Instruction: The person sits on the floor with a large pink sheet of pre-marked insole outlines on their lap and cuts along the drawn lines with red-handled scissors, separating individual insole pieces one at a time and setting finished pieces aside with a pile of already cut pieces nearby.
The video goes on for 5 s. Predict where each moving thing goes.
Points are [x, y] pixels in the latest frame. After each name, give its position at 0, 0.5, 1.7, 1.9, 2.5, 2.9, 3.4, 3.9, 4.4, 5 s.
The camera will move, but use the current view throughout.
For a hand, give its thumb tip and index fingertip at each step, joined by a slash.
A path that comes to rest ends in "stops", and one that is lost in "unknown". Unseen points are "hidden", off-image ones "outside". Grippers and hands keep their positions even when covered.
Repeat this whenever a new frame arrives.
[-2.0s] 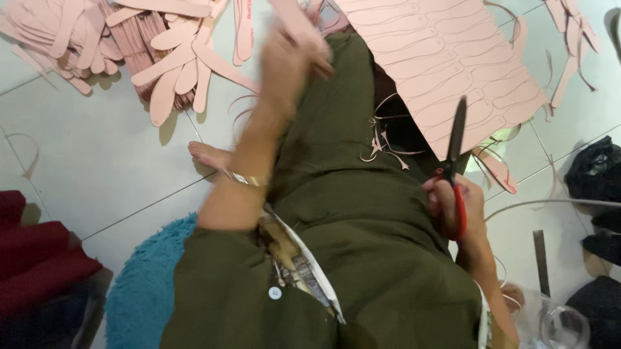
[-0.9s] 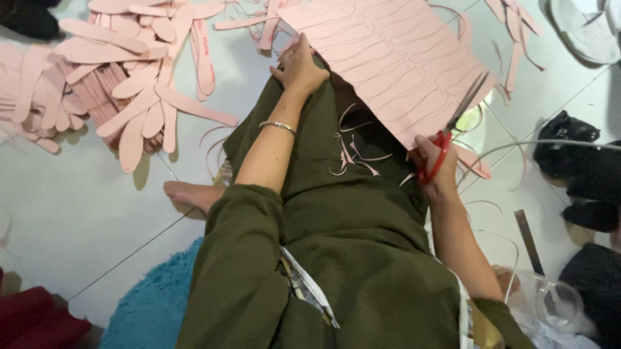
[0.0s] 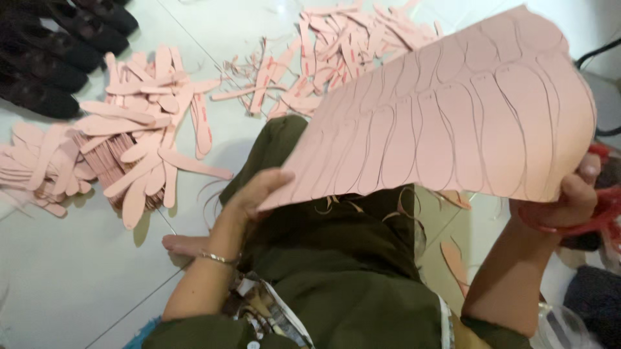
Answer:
large pink sheet with insole outlines: [437, 111] [341, 89] [325, 115] [322, 117] [313, 113] [310, 108] [311, 111] [311, 114] [318, 112] [321, 111]
red-handled scissors: [597, 202] [511, 188] [392, 215] [389, 214] [384, 214] [383, 215] [382, 218] stops
left hand: [296, 174]/[306, 170] [313, 166]/[297, 146] [361, 179]/[349, 162] [360, 179]/[348, 163] [357, 181]/[343, 161] [357, 183]/[347, 167] [364, 185]/[364, 184] [364, 188]/[362, 183] [365, 189]/[364, 181] [367, 191]/[367, 186]
right hand: [572, 167]/[567, 167] [507, 166]/[509, 170] [393, 237]/[382, 234] [392, 236]/[381, 232] [381, 231]/[380, 231] [377, 231]/[380, 232] [373, 241]/[383, 234] [375, 242]/[391, 240] [379, 242]/[385, 239] [376, 243]/[392, 245]

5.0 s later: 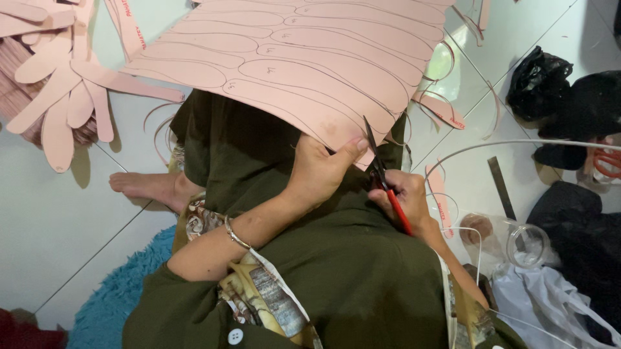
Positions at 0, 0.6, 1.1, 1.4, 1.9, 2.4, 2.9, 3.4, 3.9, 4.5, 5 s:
large pink sheet with insole outlines: [306, 41] [327, 38] [324, 44] [322, 32] [330, 44] [305, 19] [299, 12] stops
red-handled scissors: [378, 169] [383, 175] [382, 182] [380, 177] [383, 173] [390, 177] [420, 157] [387, 138] [392, 137] stops
left hand: [362, 141]/[362, 134] [363, 150]/[362, 144] [364, 161]/[366, 148] [364, 155]/[367, 144] [365, 154]/[363, 143] [327, 114]/[323, 103] [348, 155]/[347, 150] [349, 135]/[352, 124] [402, 166]/[401, 146] [399, 180]/[401, 161] [395, 192]/[399, 172]
right hand: [367, 193]/[384, 190] [376, 198]/[389, 193] [373, 202]/[389, 187] [373, 200]/[399, 192] [378, 196]/[383, 183] [389, 208]/[393, 182] [404, 177]/[404, 158] [391, 162]/[404, 150] [532, 176]/[422, 126] [526, 178]/[423, 131] [521, 187]/[419, 148]

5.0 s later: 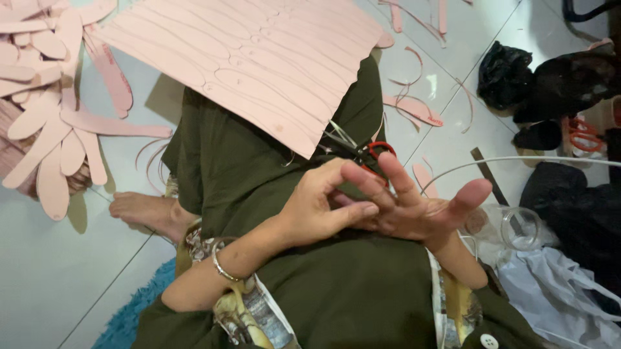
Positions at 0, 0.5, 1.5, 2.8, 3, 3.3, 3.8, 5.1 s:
large pink sheet with insole outlines: [250, 48] [250, 48] [257, 27] outside outside outside [330, 43] [170, 84]
red-handled scissors: [357, 151] [357, 151] [359, 155] [374, 158] [392, 160] [385, 178] [379, 194] [345, 183]
left hand: [370, 206]/[370, 186] [370, 216]/[373, 196] [303, 115]/[292, 101] unknown
right hand: [488, 183]/[384, 160] [489, 190]/[377, 180] [371, 187]/[374, 166] [374, 179]/[385, 155] [390, 165]/[391, 151] [390, 211]/[370, 194] [385, 227]/[371, 207] [352, 211]/[340, 197]

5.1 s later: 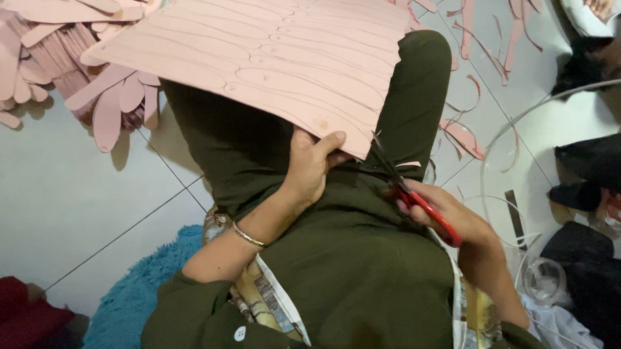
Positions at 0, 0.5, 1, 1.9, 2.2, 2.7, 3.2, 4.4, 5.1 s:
large pink sheet with insole outlines: [267, 48] [304, 43] [291, 47] [289, 46] [286, 47] [281, 46] [278, 45] [269, 49] [270, 48]
red-handled scissors: [400, 184] [418, 200] [415, 196] [386, 167] [382, 163] [387, 160] [378, 163] [364, 157] [358, 158]
left hand: [341, 133]/[332, 109] [348, 141]/[352, 141] [341, 139]/[342, 128] [341, 134]/[342, 126] [339, 133]/[339, 125] [338, 136]/[340, 129] [337, 137]/[335, 127] [331, 136]/[339, 140] [327, 137]/[334, 142]
right hand: [408, 211]/[389, 197] [448, 226]/[410, 211] [444, 219]/[402, 218] [399, 188]/[384, 195] [398, 183]/[377, 187] [413, 185]/[380, 182] [392, 184]/[376, 185] [368, 174]/[377, 184] [362, 176]/[371, 182]

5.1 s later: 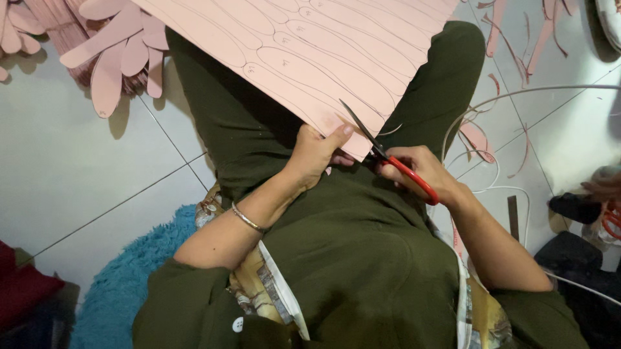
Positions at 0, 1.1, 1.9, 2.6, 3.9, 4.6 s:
large pink sheet with insole outlines: [299, 24] [296, 29] [293, 32] [292, 33] [285, 37] [280, 42]
red-handled scissors: [377, 151] [373, 145] [370, 143] [362, 146] [373, 140] [368, 138]
left hand: [349, 126]/[354, 132] [343, 130]/[349, 139] [330, 125]/[339, 131] [323, 124]/[331, 129] [332, 129]/[337, 133] [322, 123]/[328, 128]
right hand: [381, 169]/[387, 176] [378, 156]/[380, 171] [370, 153]/[381, 169] [363, 159]/[375, 172] [378, 142]/[383, 168] [369, 154]/[391, 164]

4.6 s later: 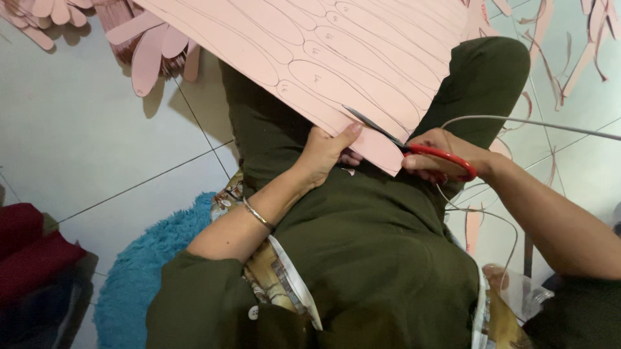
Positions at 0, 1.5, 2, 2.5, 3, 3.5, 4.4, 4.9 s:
large pink sheet with insole outlines: [325, 41] outside outside [509, 65] [520, 97] [511, 89] [503, 91] [497, 75]
red-handled scissors: [402, 146] [564, 126] [524, 213] [463, 203] [457, 221] [450, 217] [443, 217] [488, 260]
left hand: [357, 126]/[361, 132] outside [590, 114]/[581, 116] [468, 123]/[465, 125] [445, 143]/[446, 149] [434, 145]/[432, 154] [429, 150]/[426, 158] [426, 135]/[426, 137]
right hand: [402, 163]/[421, 174] [540, 153]/[534, 157] [521, 222]/[483, 216] [484, 214]/[434, 216] [487, 239]/[430, 233] [458, 226]/[439, 243] [444, 228]/[432, 244] [518, 287]/[463, 278]

